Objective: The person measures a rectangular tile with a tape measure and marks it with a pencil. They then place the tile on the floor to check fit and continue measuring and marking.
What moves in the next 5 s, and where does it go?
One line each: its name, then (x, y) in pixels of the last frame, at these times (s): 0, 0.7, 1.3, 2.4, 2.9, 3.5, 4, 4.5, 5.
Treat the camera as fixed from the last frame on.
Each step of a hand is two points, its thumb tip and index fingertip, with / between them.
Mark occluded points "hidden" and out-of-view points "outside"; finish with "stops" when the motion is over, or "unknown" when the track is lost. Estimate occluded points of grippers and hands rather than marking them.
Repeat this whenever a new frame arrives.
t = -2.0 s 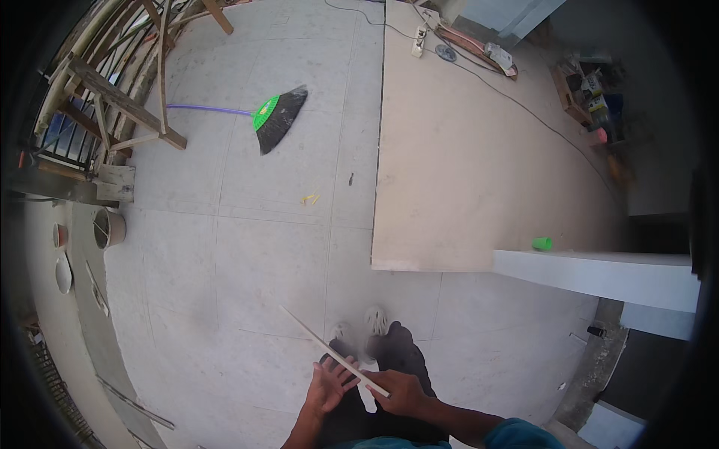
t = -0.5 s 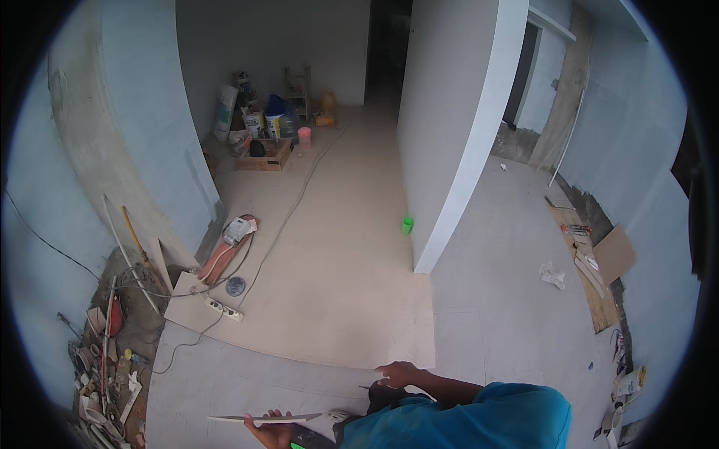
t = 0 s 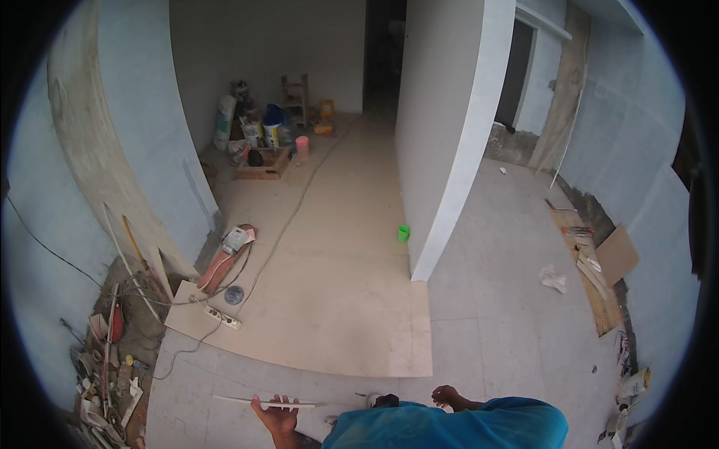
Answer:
beige rectangular tile: (265, 403) (291, 391) (269, 394) (270, 396) (269, 396) (268, 400) stops
left hand: (253, 397)/(276, 397) (280, 385)/(304, 388) (258, 387)/(280, 390) (261, 389)/(284, 390) (259, 390)/(281, 392) (258, 393)/(280, 394) (258, 395)/(278, 396) (259, 399)/(280, 401) (257, 398)/(278, 403)
right hand: (431, 396)/(431, 397) (437, 386)/(437, 386) (419, 408)/(421, 408) (429, 413)/(431, 415) (428, 410)/(431, 413) (426, 414)/(429, 417) stops

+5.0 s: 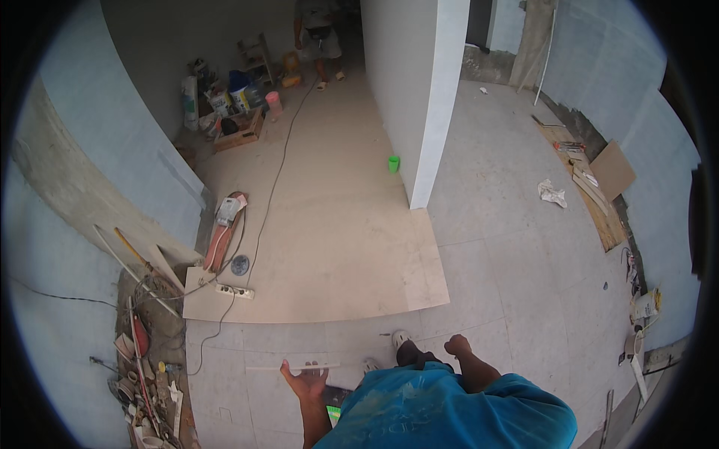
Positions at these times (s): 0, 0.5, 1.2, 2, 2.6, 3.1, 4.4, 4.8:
beige rectangular tile: (293, 367) (292, 366) (293, 368) (305, 373) (331, 357) (412, 385) (473, 372) (468, 375)
left hand: (283, 363)/(306, 362) (280, 362)/(305, 360) (282, 364)/(306, 364) (284, 362)/(307, 366) (324, 345)/(341, 356) (400, 374)/(409, 379) (470, 394)/(450, 366) (467, 395)/(442, 369)
right hand: (449, 345)/(451, 346) (449, 343)/(452, 347) (449, 346)/(452, 349) (451, 364)/(453, 362) (467, 397)/(468, 392) (499, 386)/(497, 385) (525, 366)/(527, 366) (521, 353)/(523, 354)

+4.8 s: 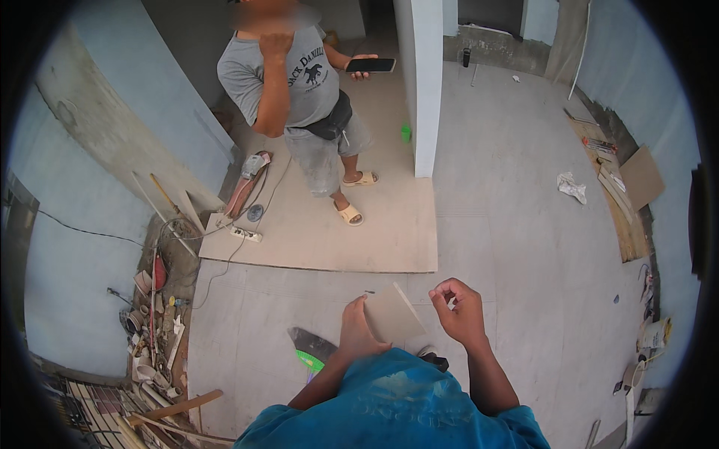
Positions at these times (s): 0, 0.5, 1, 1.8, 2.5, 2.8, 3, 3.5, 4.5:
beige rectangular tile: (392, 315) (377, 310) (361, 284) (511, 242) (560, 175) (575, 162) (585, 138) (567, 106) (575, 85)
left hand: (389, 339)/(364, 297) (380, 333)/(350, 294) (376, 313)/(348, 273) (522, 259)/(498, 251) (569, 187)/(562, 178) (573, 167)/(569, 161) (573, 144)/(567, 144) (566, 99)/(562, 107) (575, 79)/(572, 84)
right hand: (434, 293)/(439, 298) (411, 337)/(421, 336) (421, 337)/(425, 342) (538, 286)/(539, 275) (581, 199)/(581, 192) (586, 167)/(585, 162) (599, 136)/(600, 131) (592, 165)/(592, 171) (593, 124)/(592, 124)

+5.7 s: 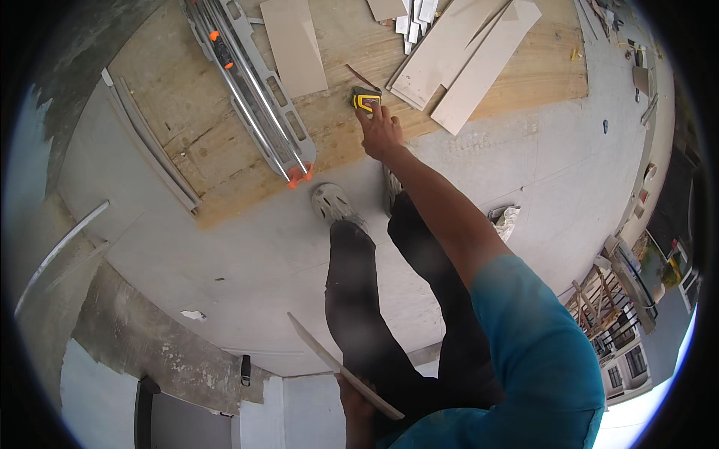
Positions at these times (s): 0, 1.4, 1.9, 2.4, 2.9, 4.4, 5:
beige rectangular tile: (343, 368) (538, 374) (542, 402) (554, 367) (564, 368) (566, 356) (557, 365)
yellow and black tape measure: (366, 100) (464, 448) (503, 439) (531, 407) (544, 389) (560, 365) (545, 385)
dark pencil: (363, 77) outside outside (543, 418) hidden hidden (550, 392)
left hand: (329, 376)/(351, 373) (569, 377)/(545, 356) (556, 398)/(543, 399) (562, 368)/(550, 364) (569, 366)/(563, 359) (571, 352)/(566, 352) (562, 363)/(558, 364)
right hand: (366, 139)/(359, 112) (485, 447)/(478, 443) (510, 442)/(508, 437) (538, 406)/(534, 400) (551, 385)/(549, 378) (562, 364)/(559, 360) (547, 383)/(546, 381)

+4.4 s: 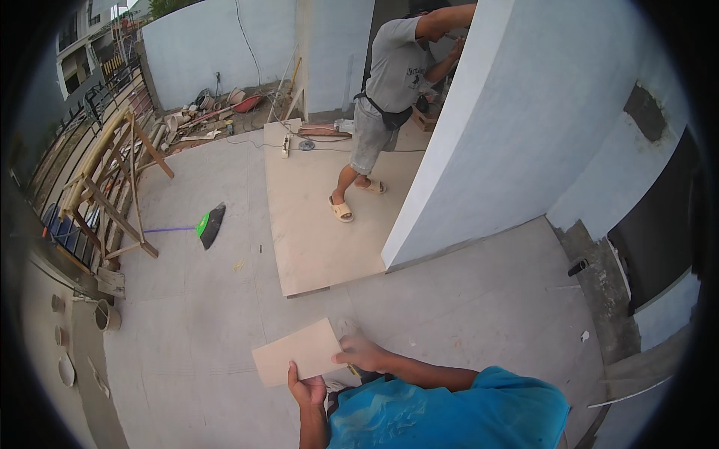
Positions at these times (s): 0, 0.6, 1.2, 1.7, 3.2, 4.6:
beige rectangular tile: (299, 352) (271, 262) (282, 248) (277, 247) (287, 243) (291, 255)
yellow and black tape measure: (356, 368) (342, 247) (315, 224) (308, 232) (322, 211) (325, 222)
dark pencil: hidden (322, 226) (301, 207) (294, 214) (288, 200) (294, 212)
left hand: (288, 363)/(295, 352) (263, 278)/(270, 270) (272, 259)/(279, 255) (262, 259)/(268, 258) (280, 251)/(276, 256) (282, 260)/(279, 263)
right hand: (334, 357)/(337, 357) (325, 238)/(321, 236) (305, 205)/(306, 213) (297, 211)/(295, 218) (305, 198)/(303, 206) (310, 208)/(306, 214)

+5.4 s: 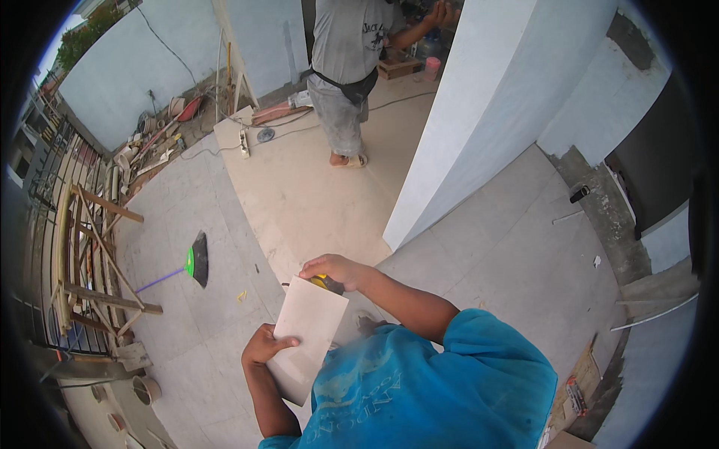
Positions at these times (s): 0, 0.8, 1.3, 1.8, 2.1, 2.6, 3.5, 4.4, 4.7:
beige rectangular tile: (306, 337) (299, 335) (302, 340) (276, 362) (233, 364) (236, 363) (278, 394) (281, 348) (294, 322)
yellow and black tape measure: (327, 284) (341, 294) (349, 294) (340, 305) (312, 354) (320, 391) (352, 387) (281, 355) (294, 325)
dark pencil: (286, 285) hidden hidden hidden (291, 362) (302, 397) hidden hidden hidden
left hand: (299, 345)/(295, 335) (296, 342)/(294, 334) (302, 347)/(299, 340) (276, 363)/(272, 353) (228, 369)/(231, 362) (224, 367)/(235, 360) (268, 396)/(275, 389) (267, 356)/(283, 354) (279, 320)/(294, 323)
right hand: (303, 275)/(300, 281) (318, 282)/(316, 289) (331, 280)/(327, 289) (317, 291)/(321, 304) (287, 345)/(290, 350) (300, 383)/(304, 382) (326, 382)/(328, 381) (284, 367)/(275, 341) (291, 323)/(296, 303)

